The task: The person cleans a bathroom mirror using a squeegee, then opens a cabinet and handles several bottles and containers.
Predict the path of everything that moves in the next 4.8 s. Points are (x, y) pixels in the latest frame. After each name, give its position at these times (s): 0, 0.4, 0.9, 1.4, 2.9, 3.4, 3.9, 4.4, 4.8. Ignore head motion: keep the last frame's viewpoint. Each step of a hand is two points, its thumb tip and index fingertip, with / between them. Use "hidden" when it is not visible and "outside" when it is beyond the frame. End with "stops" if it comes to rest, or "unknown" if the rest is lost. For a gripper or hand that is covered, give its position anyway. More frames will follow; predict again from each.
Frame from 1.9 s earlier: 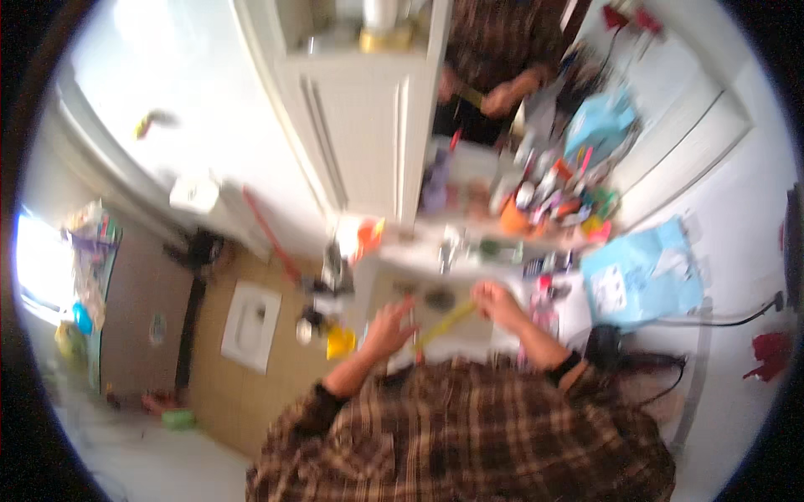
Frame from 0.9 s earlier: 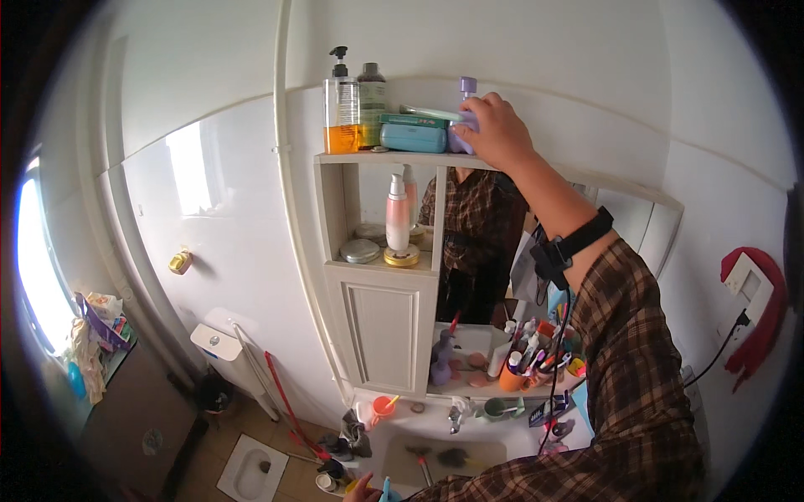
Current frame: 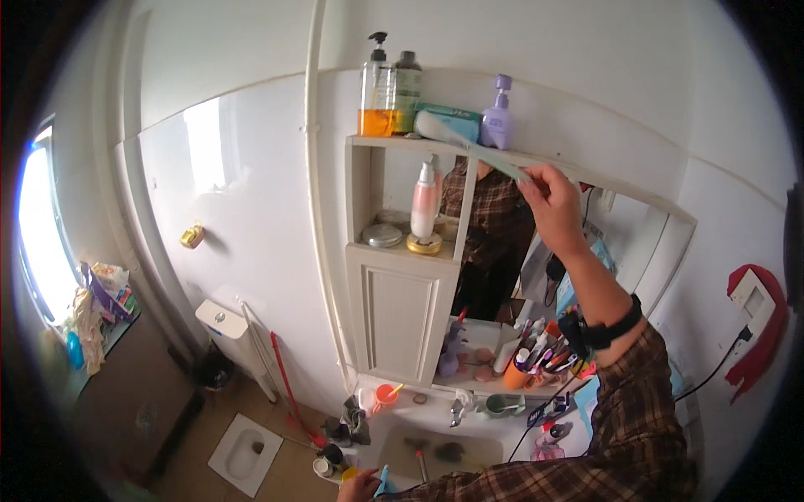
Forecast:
mint green makeup brush: (477, 151) (423, 365) (417, 416) (438, 401) (400, 234) (387, 235) stops
left hand: (361, 473)/(365, 468) (354, 417)/(356, 403) (355, 408)/(368, 415) (351, 415)/(367, 417) (333, 444)/(352, 450) (325, 448)/(343, 455) (326, 445)/(342, 455) (324, 454)/(338, 461) (322, 453)/(337, 460)
right hand: (509, 178)/(514, 175) (453, 371)/(457, 363) (444, 419)/(446, 409) (459, 408)/(455, 410) (408, 242)/(419, 240) (400, 248)/(407, 237) (402, 251)/(410, 236) (481, 117)/(503, 96) (482, 126)/(508, 109)

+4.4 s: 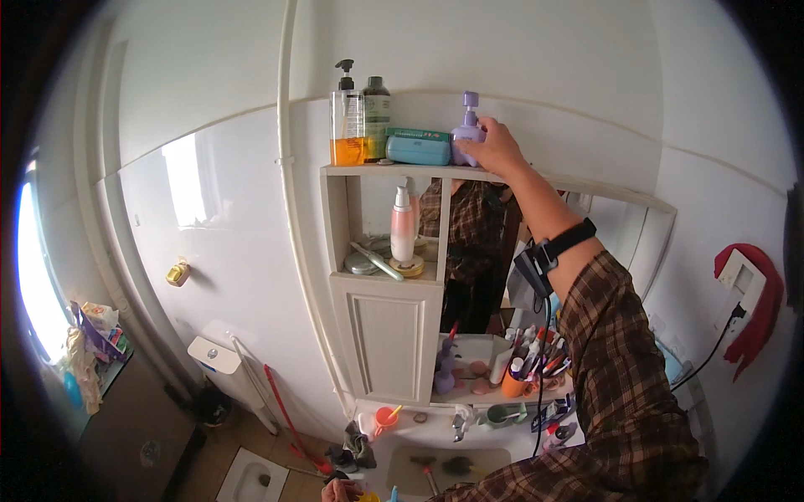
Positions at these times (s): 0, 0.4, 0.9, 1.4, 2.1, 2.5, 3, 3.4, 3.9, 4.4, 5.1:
purple pump bottle: (467, 138) (480, 133) (498, 214) (410, 458) (428, 470) (445, 450) (453, 440) (463, 391) (462, 374) stops
left hand: (331, 478)/(346, 484) (329, 477)/(345, 483) (339, 478)/(351, 481) (377, 449)/(406, 449) (394, 461)/(409, 474) (398, 474)/(399, 469) (399, 482)/(401, 478) (384, 500)/(385, 496) outside (374, 493)/(378, 496) (374, 471)/(376, 468)
right hand: (458, 132)/(478, 109) (460, 140)/(484, 122) (517, 217)/(489, 198) (409, 476)/(407, 440) (422, 473)/(417, 459) (442, 449)/(438, 440) (450, 430)/(449, 431) (454, 387)/(463, 383) (455, 376)/(464, 368) (472, 419)/(472, 419) (509, 320)/(503, 309)

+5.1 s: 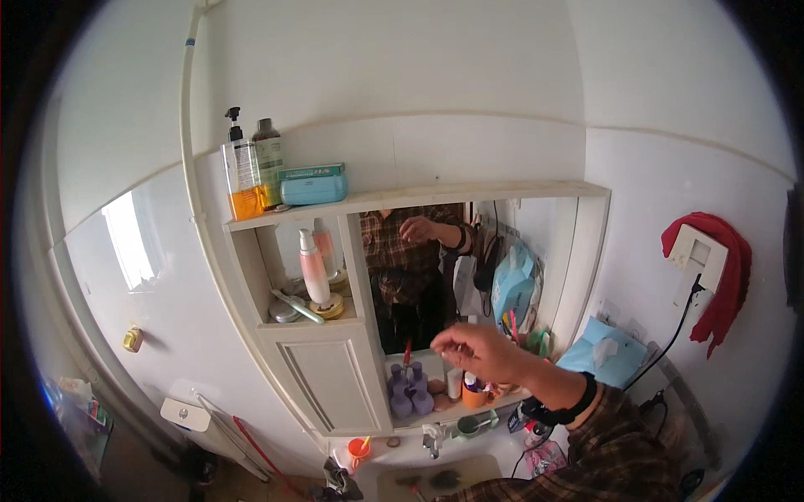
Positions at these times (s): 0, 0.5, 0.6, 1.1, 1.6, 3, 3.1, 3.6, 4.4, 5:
red-handled metal scraper: (418, 494) (418, 494) (418, 494) (418, 494) (427, 501) (522, 414) (546, 379) (613, 254) (489, 197) (460, 159)
left hand: outside/(360, 500) outside outside outside outside (380, 500)/(381, 495) (385, 498)/(386, 492) (395, 498)/(395, 490) (456, 300)/(448, 236) (410, 176)/(440, 144)
right hand: (438, 349)/(430, 338) (425, 327)/(417, 319) (420, 370)/(412, 363) outside outside (536, 467)/(546, 459) (551, 446)/(560, 435) (608, 343)/(616, 307) (471, 248)/(486, 218) (509, 379)/(497, 367)

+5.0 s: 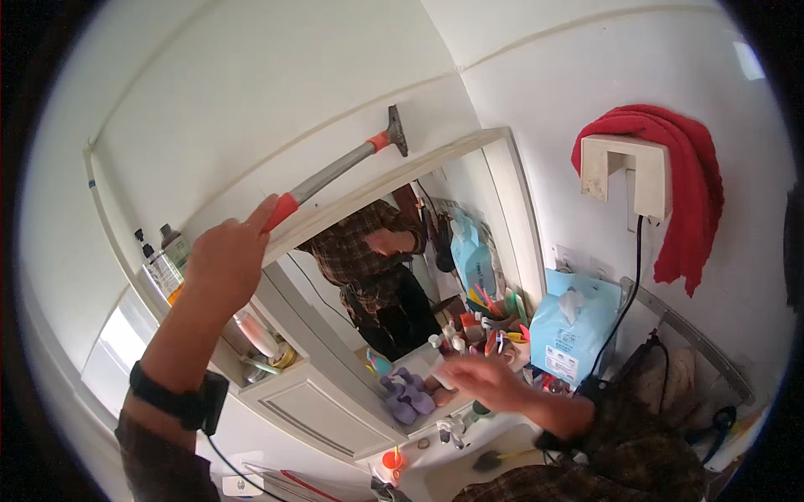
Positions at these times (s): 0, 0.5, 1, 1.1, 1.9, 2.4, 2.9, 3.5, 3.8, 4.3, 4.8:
red-handled metal scraper: (324, 177) (386, 131) (379, 130) (400, 124) (344, 183) (375, 158) (277, 190) (323, 154) (351, 163) (399, 157) (415, 239)
left hand: (248, 238)/(264, 194) (319, 172)/(349, 136) (322, 169)/(349, 138) (340, 155)/(369, 125) (284, 236)/(309, 200) (322, 200)/(338, 170) (220, 252)/(233, 211) (260, 204)/(279, 170) (300, 202)/(318, 175) (348, 205)/(360, 177) (426, 309)/(427, 304)
right hand: (445, 374)/(430, 365) (543, 412)/(530, 408) (556, 417)/(544, 415) (552, 418)/(540, 414) (553, 415)/(542, 412) (547, 415)/(537, 410) (544, 413)/(534, 410) (545, 412)/(536, 407) (539, 412)/(529, 408) (530, 402)/(523, 399) (447, 349)/(433, 323)

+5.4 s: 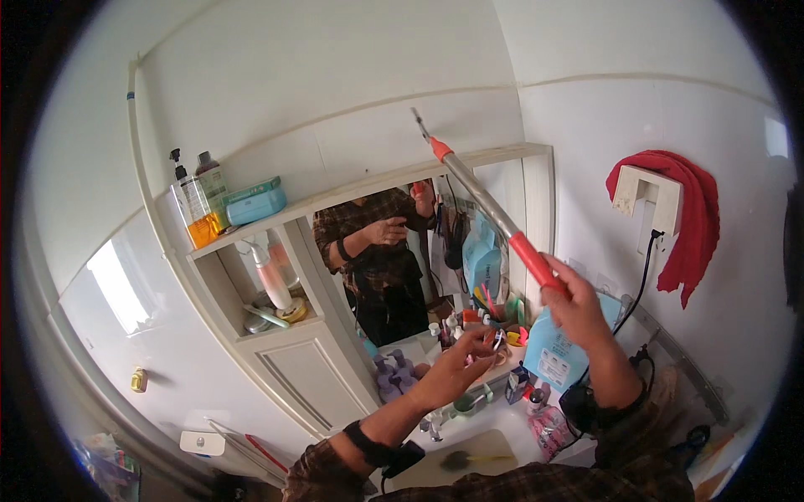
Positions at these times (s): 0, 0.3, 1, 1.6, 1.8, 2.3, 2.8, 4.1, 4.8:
red-handled metal scraper: (487, 205) (504, 184) (509, 173) (505, 162) (500, 165) (505, 174) (482, 163) (450, 159) (512, 160)
left hand: (484, 354)/(480, 325) (424, 417)/(427, 404) (377, 463)/(379, 457) (380, 458)/(380, 450) (383, 457)/(384, 451) (402, 454)/(406, 449) (406, 462)/(410, 455) (401, 461)/(405, 454) (405, 458)/(410, 450)
right hand: (537, 293)/(535, 259) (559, 261)/(554, 220) (571, 223)/(566, 197) (569, 210)/(566, 186) (559, 218)/(557, 192) (567, 222)/(564, 197) (546, 215)/(542, 185) (523, 213)/(518, 181) (571, 204)/(569, 179)

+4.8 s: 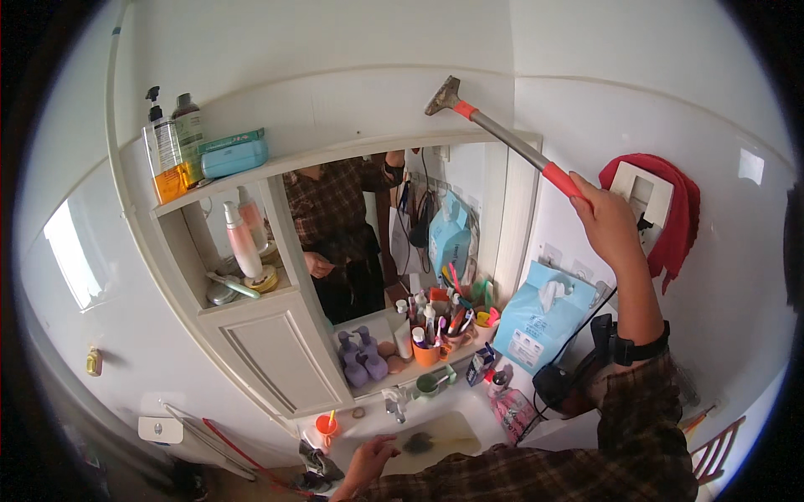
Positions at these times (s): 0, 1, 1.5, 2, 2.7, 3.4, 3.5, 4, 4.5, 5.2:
red-handled metal scraper: (516, 144) (457, 128) (495, 155) (472, 140) (432, 128) (423, 114) (444, 122) (420, 104) (417, 103) (455, 122)
right hand: (569, 193)/(568, 170) (520, 189)/(517, 158) (556, 212)/(551, 178) (534, 195)/(518, 161) (510, 184)/(489, 145) (509, 157)/(484, 120) (526, 160)/(502, 122) (512, 134)/(480, 103) (508, 131)/(474, 104) (538, 155)/(507, 126)

